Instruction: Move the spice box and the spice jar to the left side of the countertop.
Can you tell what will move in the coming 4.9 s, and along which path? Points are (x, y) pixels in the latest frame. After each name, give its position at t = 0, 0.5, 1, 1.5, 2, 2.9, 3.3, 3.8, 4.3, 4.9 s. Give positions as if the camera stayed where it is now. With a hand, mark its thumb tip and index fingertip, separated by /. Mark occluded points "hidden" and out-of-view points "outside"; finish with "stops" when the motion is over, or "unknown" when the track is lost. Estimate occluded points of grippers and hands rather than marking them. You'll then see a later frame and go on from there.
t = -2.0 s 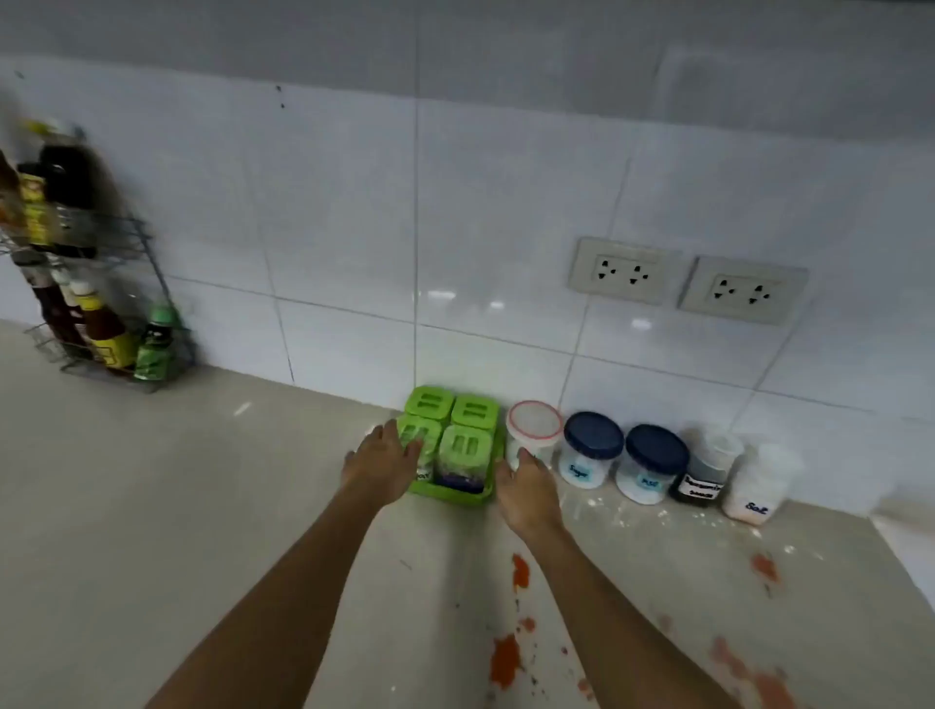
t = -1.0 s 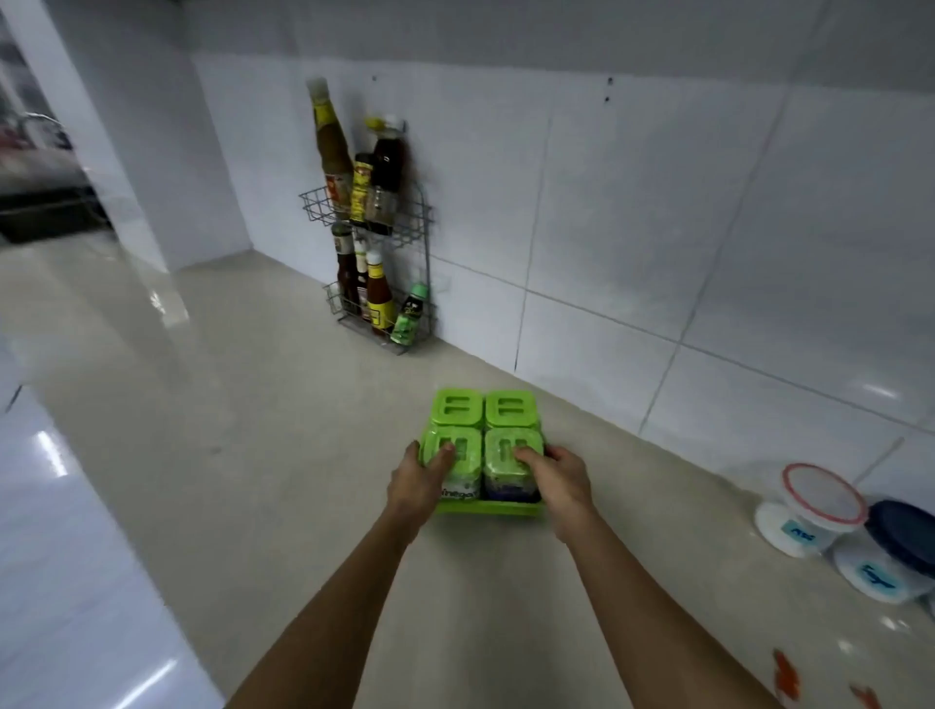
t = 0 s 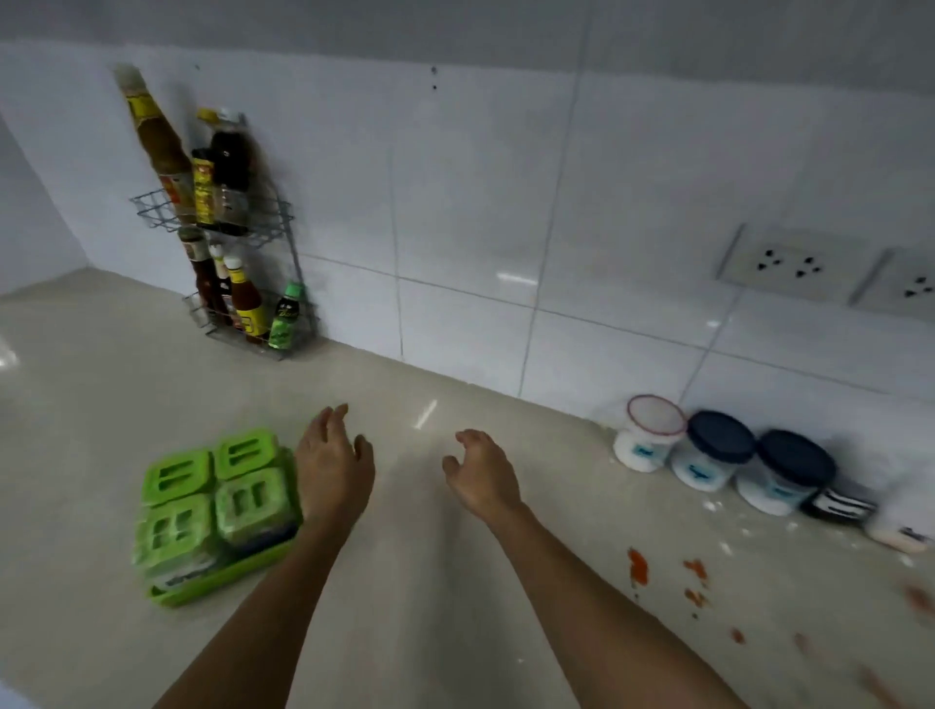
white jar with red-rimmed lid: (649, 431) (649, 431) (648, 433) (410, 420) (362, 427) (346, 415) stops
white jar with dark blue lid: (711, 450) (711, 450) (706, 445) (477, 414) (405, 422) (401, 406) stops
white jar with dark blue lid: (785, 471) (785, 471) (785, 471) (785, 471) (785, 471) (785, 471) (770, 471) (709, 452) (460, 459) (366, 464)
clear shaker bottle with dark spice: (847, 494) (847, 494) (847, 494) (847, 494) (847, 494) (847, 494) (845, 491) (839, 492) (556, 438) (419, 442)
left hand: (357, 445)/(340, 415) (659, 440)/(642, 391) (663, 446)/(648, 399) (426, 426)/(407, 379) (373, 433)/(352, 390) (665, 446)/(655, 403) (821, 499)/(802, 440) (764, 476)/(745, 426) (492, 488)/(471, 438) (384, 487)/(361, 440)
right hand: (446, 455)/(458, 432) (709, 451)/(727, 413) (696, 453)/(723, 413) (474, 429)/(485, 379) (401, 434)/(409, 387) (742, 456)/(757, 413) (866, 484)/(888, 444) (845, 469)/(861, 441) (546, 415)/(565, 386) (399, 426)/(421, 394)

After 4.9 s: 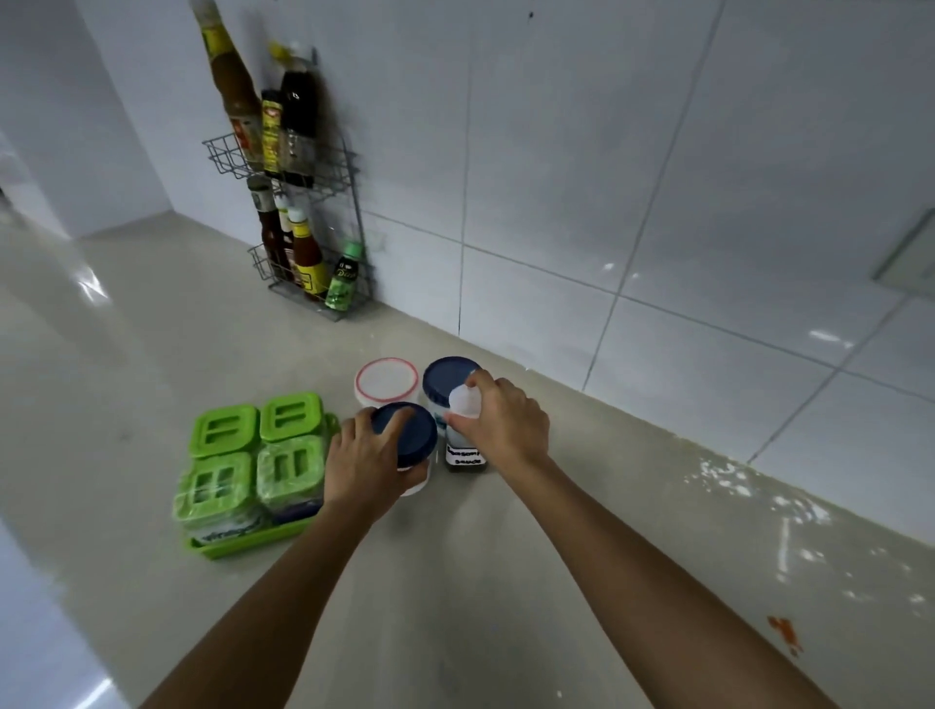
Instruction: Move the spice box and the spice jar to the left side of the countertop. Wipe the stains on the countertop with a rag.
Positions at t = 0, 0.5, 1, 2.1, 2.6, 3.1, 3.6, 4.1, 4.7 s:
white bottle labelled Salt: outside outside hidden outside (560, 478) (476, 474) stops
left hand: (422, 473)/(402, 420) (544, 433)/(522, 388) outside (845, 649)/(794, 566) (480, 605)/(456, 528) (456, 602)/(433, 538) outside/(567, 662) outside (644, 640)/(616, 572)
right hand: (445, 411)/(472, 379) (627, 443)/(636, 397) outside outside (556, 471)/(578, 444) (461, 474)/(481, 437) outside outside outside

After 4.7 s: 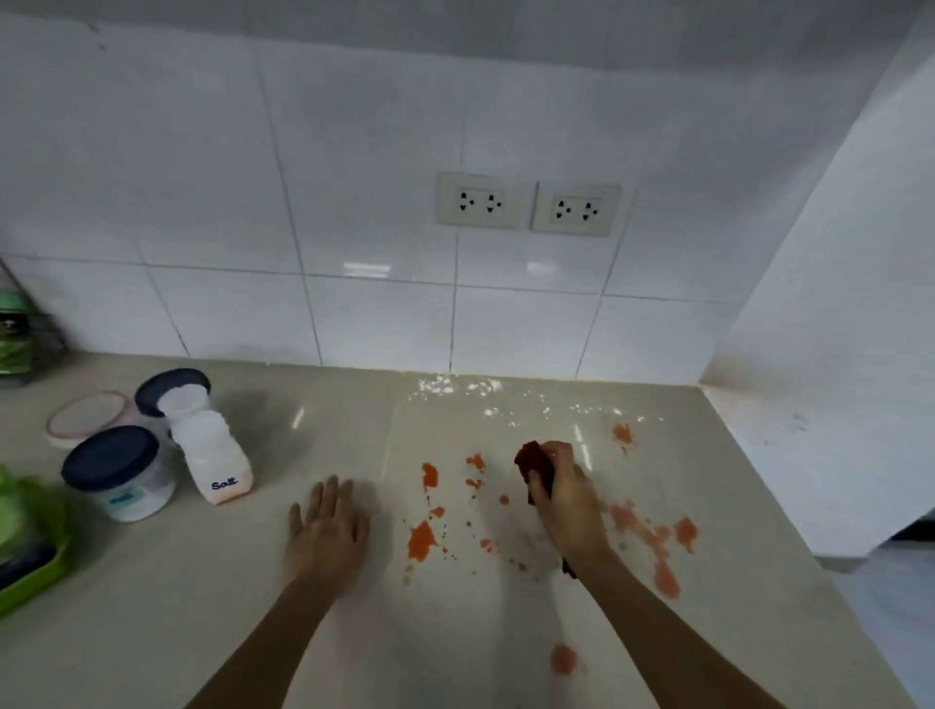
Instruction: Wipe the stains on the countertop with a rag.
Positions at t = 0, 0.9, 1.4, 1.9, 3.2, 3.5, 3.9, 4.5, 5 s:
dark red rag: (541, 482) (401, 371) (399, 377) (424, 376) (464, 374) (451, 381) (494, 399) (544, 417) (550, 436)
left hand: (366, 503)/(347, 473) (373, 426)/(357, 397) (375, 425)/(358, 397) (386, 419)/(361, 399) (384, 419)/(361, 399) (384, 418)/(360, 399) (385, 426)/(365, 408) (452, 414)/(447, 393) (453, 414)/(447, 393)
right hand: (531, 470)/(541, 446) (401, 388)/(394, 364) (394, 395)/(387, 373) (418, 396)/(404, 374) (476, 399)/(446, 371) (460, 404)/(429, 381) (497, 422)/(471, 395) (552, 447)/(515, 418) (566, 467)/(523, 456)

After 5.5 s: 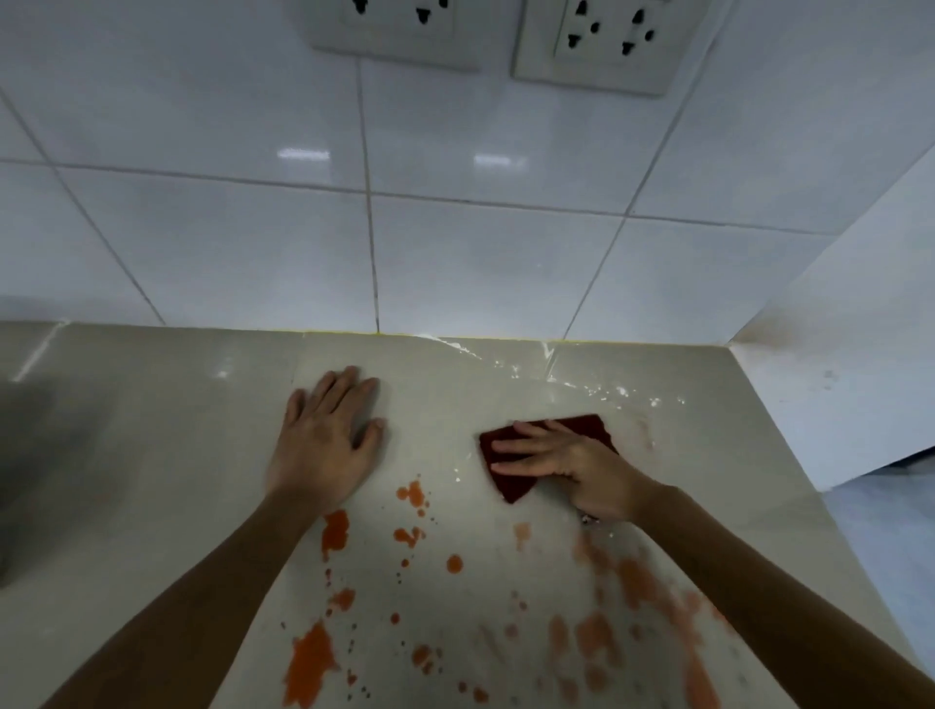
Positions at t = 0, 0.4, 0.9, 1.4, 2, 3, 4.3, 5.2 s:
dark red rag: (544, 455) (544, 411) (487, 362) (454, 371) (456, 431) (662, 433) (675, 371) (614, 398)
left hand: (379, 419)/(371, 374) (372, 416)/(358, 370) (366, 412)/(352, 365) (362, 413)/(352, 369) (361, 414)/(352, 370) (553, 423)/(536, 376) (544, 418)/(514, 366) (478, 413)/(448, 366)
right hand: (559, 476)/(496, 457) (554, 424)/(498, 392) (494, 380)/(440, 341) (455, 389)/(408, 349) (464, 446)/(406, 437) (657, 452)/(611, 407) (665, 410)/(635, 353) (613, 415)/(562, 378)

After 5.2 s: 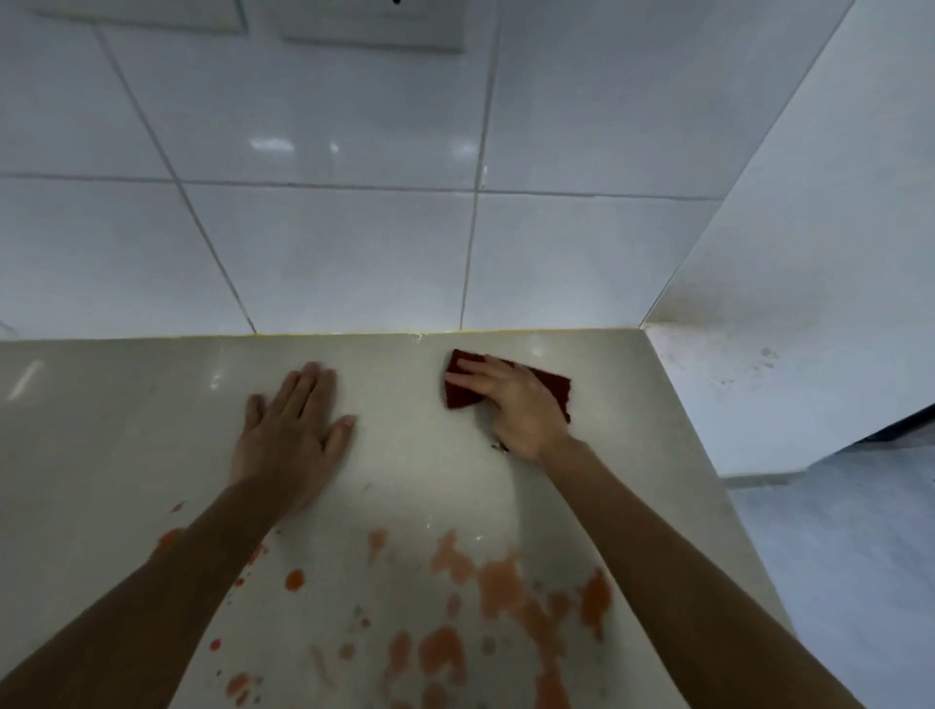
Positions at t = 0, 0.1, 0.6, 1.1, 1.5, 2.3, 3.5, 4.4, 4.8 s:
dark red rag: (505, 390) (487, 427) (424, 359) (641, 409) (681, 481) (637, 565) (449, 578) (401, 518) (222, 629)
left hand: (346, 414)/(325, 366) (347, 417)/(325, 368) (345, 416)/(324, 364) (346, 413)/(327, 367) (484, 481)/(480, 423) (107, 658)/(118, 574) outside outside outside
right hand: (506, 409)/(449, 372) (504, 447)/(435, 422) (421, 371)/(372, 335) (630, 427)/(597, 371) (669, 503)/(640, 426) (607, 558)/(609, 488) (427, 565)/(426, 486) (379, 521)/(359, 454) (198, 625)/(142, 584)

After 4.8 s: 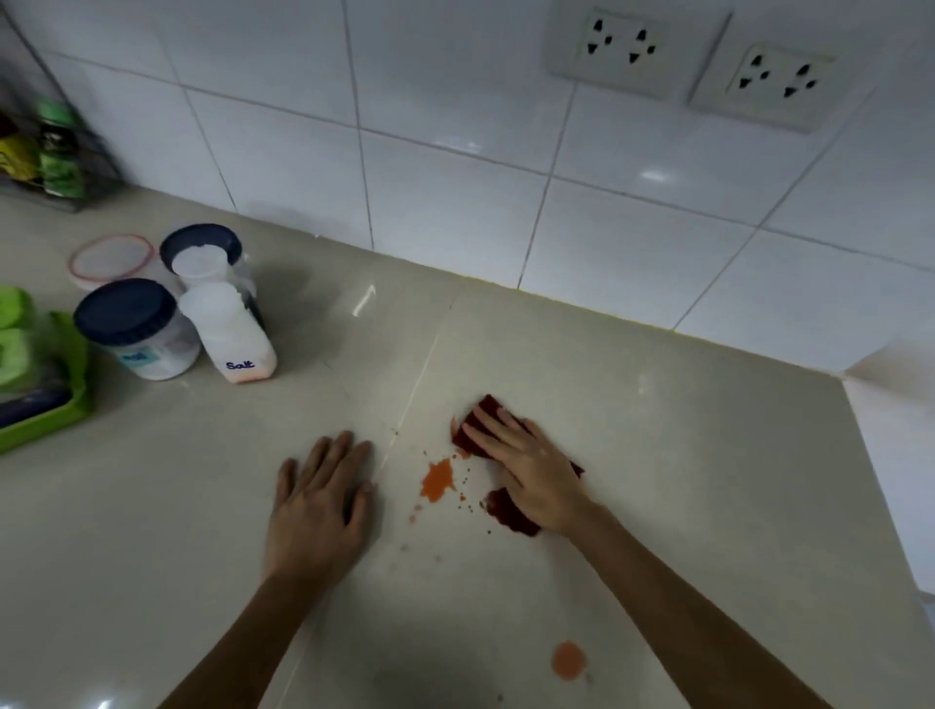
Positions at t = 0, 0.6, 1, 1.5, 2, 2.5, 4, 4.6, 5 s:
dark red rag: (511, 465) (501, 473) (448, 455) (410, 425) (361, 361) (413, 415) (544, 621) outside outside
left hand: (367, 482)/(364, 439) (344, 470)/(327, 417) (304, 447)/(279, 402) (303, 442)/(281, 398) (291, 442)/(276, 395) (262, 506)/(260, 464) (361, 544)/(372, 485) (355, 548)/(370, 496) (336, 662)/(345, 585)
right hand: (501, 456)/(467, 421) (499, 467)/(450, 442) (433, 450)/(397, 420) (399, 420)/(360, 400) (346, 356)/(310, 336) (404, 415)/(359, 383) (545, 610)/(502, 548) (564, 691)/(542, 613) outside

